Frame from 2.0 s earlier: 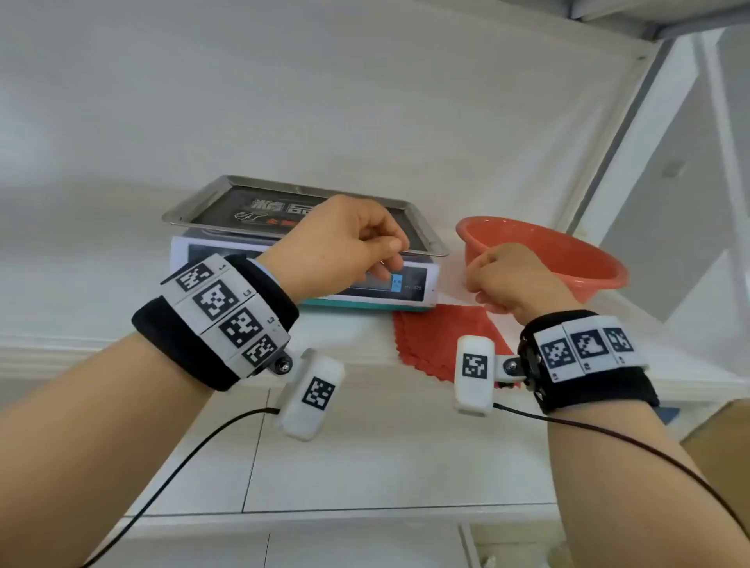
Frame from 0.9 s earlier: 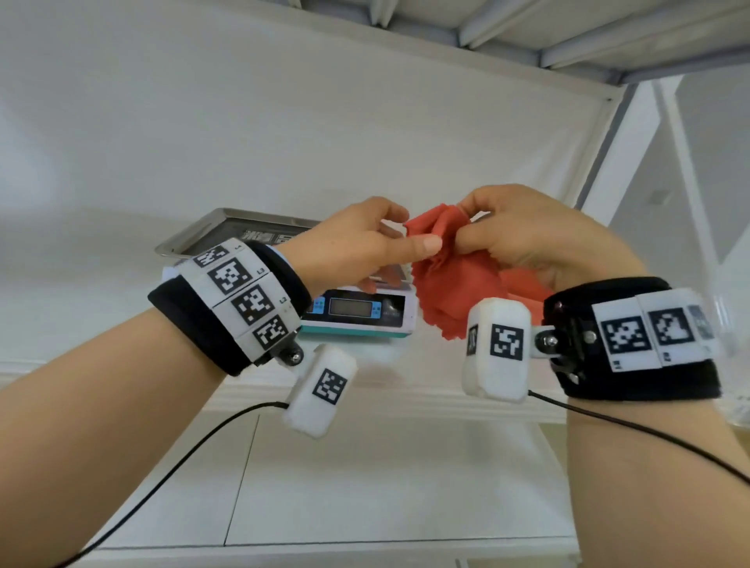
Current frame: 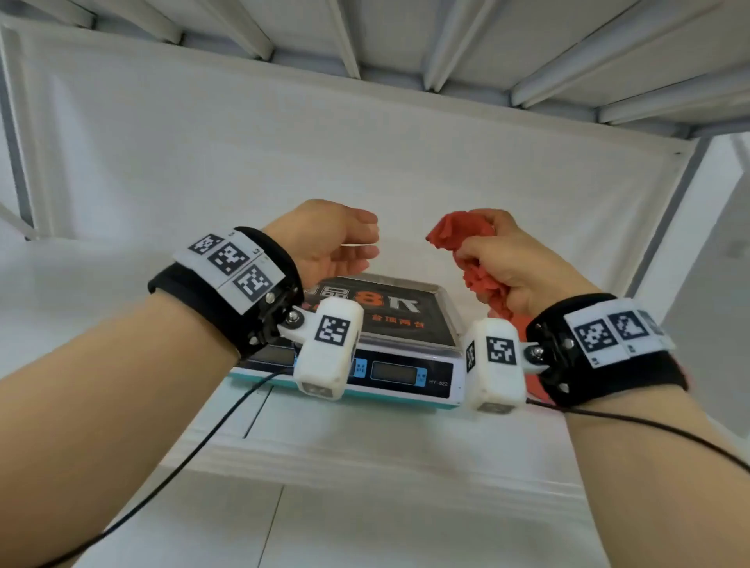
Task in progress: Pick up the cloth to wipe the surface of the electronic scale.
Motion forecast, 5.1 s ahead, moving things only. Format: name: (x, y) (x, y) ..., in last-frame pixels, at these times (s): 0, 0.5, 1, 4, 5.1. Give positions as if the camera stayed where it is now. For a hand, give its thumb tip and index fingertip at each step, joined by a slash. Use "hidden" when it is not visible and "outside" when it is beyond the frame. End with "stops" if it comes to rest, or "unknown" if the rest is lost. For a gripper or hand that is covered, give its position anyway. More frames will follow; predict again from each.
red cloth: (475, 255) (449, 265) (441, 266) (368, 271) (333, 269)
left hand: (372, 233)/(378, 224) (343, 198)/(351, 195) (332, 206)/(339, 203) (276, 231)/(261, 264) (272, 222)/(258, 257)
right hand: (468, 259)/(458, 226) (455, 268)/(433, 254) (430, 268)/(420, 258) (353, 271)/(359, 271) (315, 274)/(316, 272)

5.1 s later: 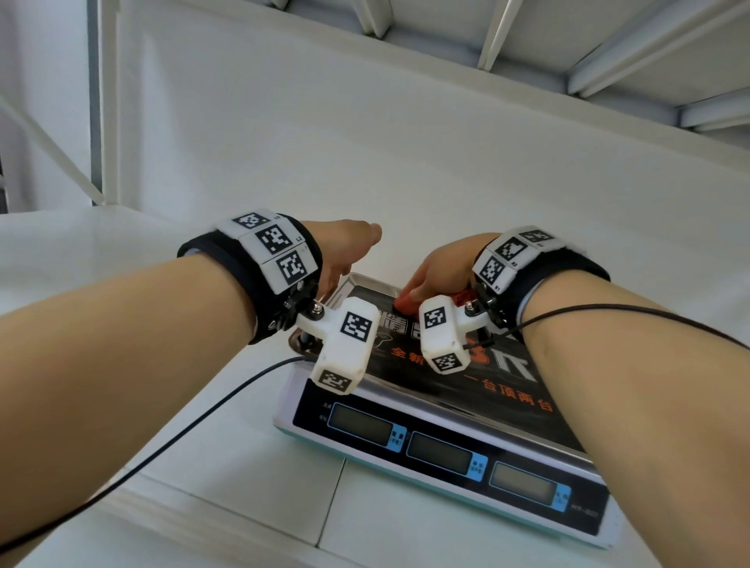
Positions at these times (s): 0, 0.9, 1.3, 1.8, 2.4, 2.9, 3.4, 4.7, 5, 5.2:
red cloth: (428, 302) (411, 293) (400, 291) (385, 291) (382, 287) (381, 293) (398, 296) (435, 309) (440, 304) (448, 311)
left hand: (371, 236)/(342, 274) (368, 235)/(337, 275) (359, 233)/(333, 265) (355, 239)/(329, 270) (354, 243)/(326, 276) (359, 241)/(333, 274) (353, 250)/(326, 289) (371, 245)/(354, 270) unknown
right hand: (408, 308)/(405, 302) (394, 297)/(392, 294) (379, 294)/(380, 290) (366, 288)/(365, 289) (366, 285)/(356, 290) (368, 293)/(346, 295) (386, 289)/(372, 291) (408, 301)/(404, 303) (427, 303)/(417, 303) (432, 310)/(427, 312)

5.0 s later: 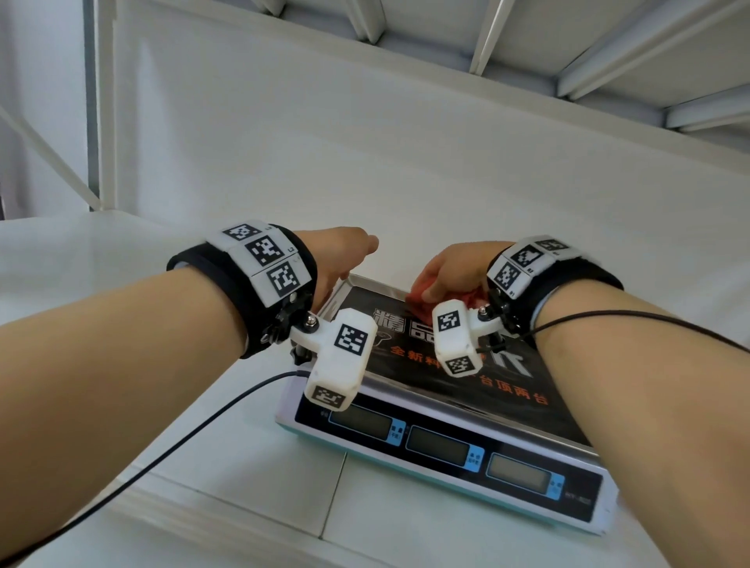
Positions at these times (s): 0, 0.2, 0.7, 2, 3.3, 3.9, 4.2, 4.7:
red cloth: (436, 302) (444, 309) (451, 315) (503, 332) (511, 341) (522, 350) (537, 350) (544, 350)
right hand: (423, 301)/(413, 301) (428, 308)/(424, 311) (435, 311)/(429, 312) (491, 323)/(482, 325) (502, 344)/(485, 347) (519, 353)/(504, 355) (518, 358)/(517, 356) (532, 354)/(526, 352)

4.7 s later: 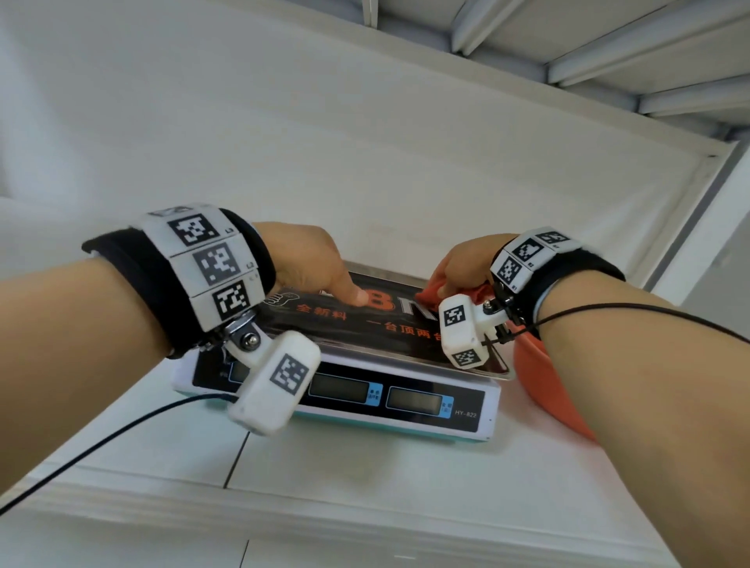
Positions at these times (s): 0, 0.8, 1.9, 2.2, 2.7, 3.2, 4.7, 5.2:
red cloth: (445, 294) (454, 299) (470, 305) (471, 319) (437, 308) (439, 301) (375, 288) (388, 288)
left hand: (377, 306)/(344, 294) (375, 349)/(367, 313) (369, 356)/(361, 319) (369, 354)/(360, 318) (365, 354)/(353, 318) (367, 354)/(347, 321) unknown
right hand: (434, 299)/(433, 298) (431, 321)/(441, 311) (462, 307)/(459, 305) (460, 320)/(475, 320) (422, 309)/(418, 308) (432, 300)/(434, 304) (345, 298)/(360, 290) (375, 296)/(380, 289)

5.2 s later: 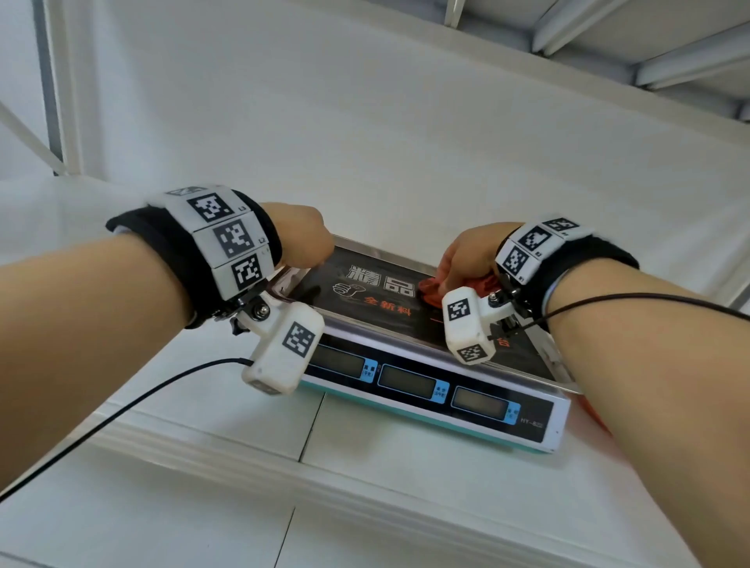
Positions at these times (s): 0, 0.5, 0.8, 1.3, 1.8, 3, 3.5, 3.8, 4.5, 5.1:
red cloth: (452, 288) (428, 280) (411, 276) (385, 268) (378, 257) (348, 275) (349, 261) (357, 261) (377, 268) (365, 272)
left hand: (317, 245)/(315, 251) (307, 241)/(307, 248) (290, 254)/(296, 250) (285, 263)/(292, 271) (287, 268)/(296, 273) (284, 267)/(293, 272) (273, 269)/(292, 276) (276, 265)/(293, 270) (280, 268)/(293, 272) (281, 269)/(291, 269)
right hand: (440, 296)/(444, 289) (410, 281)/(414, 280) (402, 281)/(394, 279) (370, 273)/(359, 271) (366, 263)/(355, 261) (349, 268)/(324, 271) (332, 256)/(314, 257) (357, 253)/(336, 256) (344, 278)/(364, 274) (358, 270)/(346, 266)

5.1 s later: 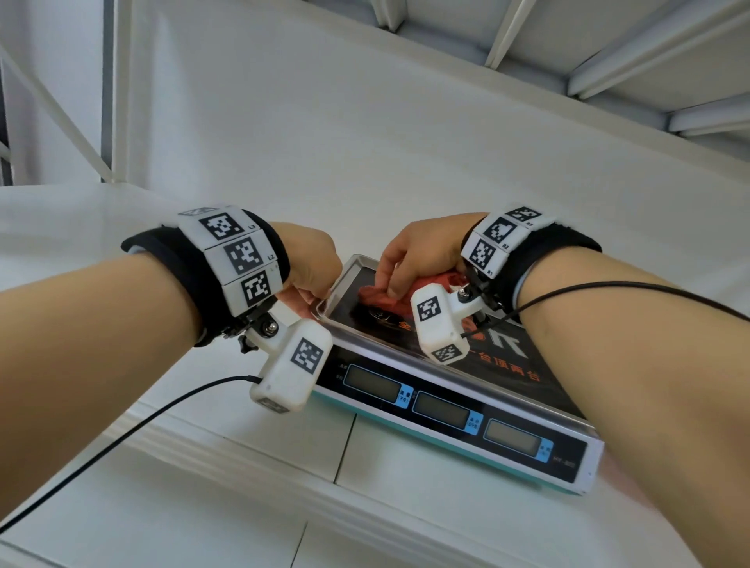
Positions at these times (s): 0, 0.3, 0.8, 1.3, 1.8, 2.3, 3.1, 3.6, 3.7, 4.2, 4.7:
red cloth: (401, 297) (399, 289) (379, 295) (420, 293) (454, 295) (455, 299) (432, 297) (466, 315) (492, 314) (492, 331) (507, 343)
left hand: (322, 289)/(330, 290) (320, 288)/(335, 293) (322, 289)/(330, 290) (340, 294)/(344, 292) (400, 361)/(374, 301) (402, 361)/(378, 303) (393, 360)/(373, 302) (418, 358)/(400, 267) (428, 359)/(411, 281) (466, 368)/(453, 335) (480, 377)/(469, 361)
right hand: (394, 295)/(383, 290) (385, 286)/(373, 278) (364, 298)/(342, 294) (416, 291)/(402, 287) (447, 294)/(430, 288) (434, 301)/(429, 294) (427, 298)/(405, 296) (450, 315)/(436, 305) (474, 312)/(461, 303) (470, 329)/(455, 321) (483, 340)/(469, 336)

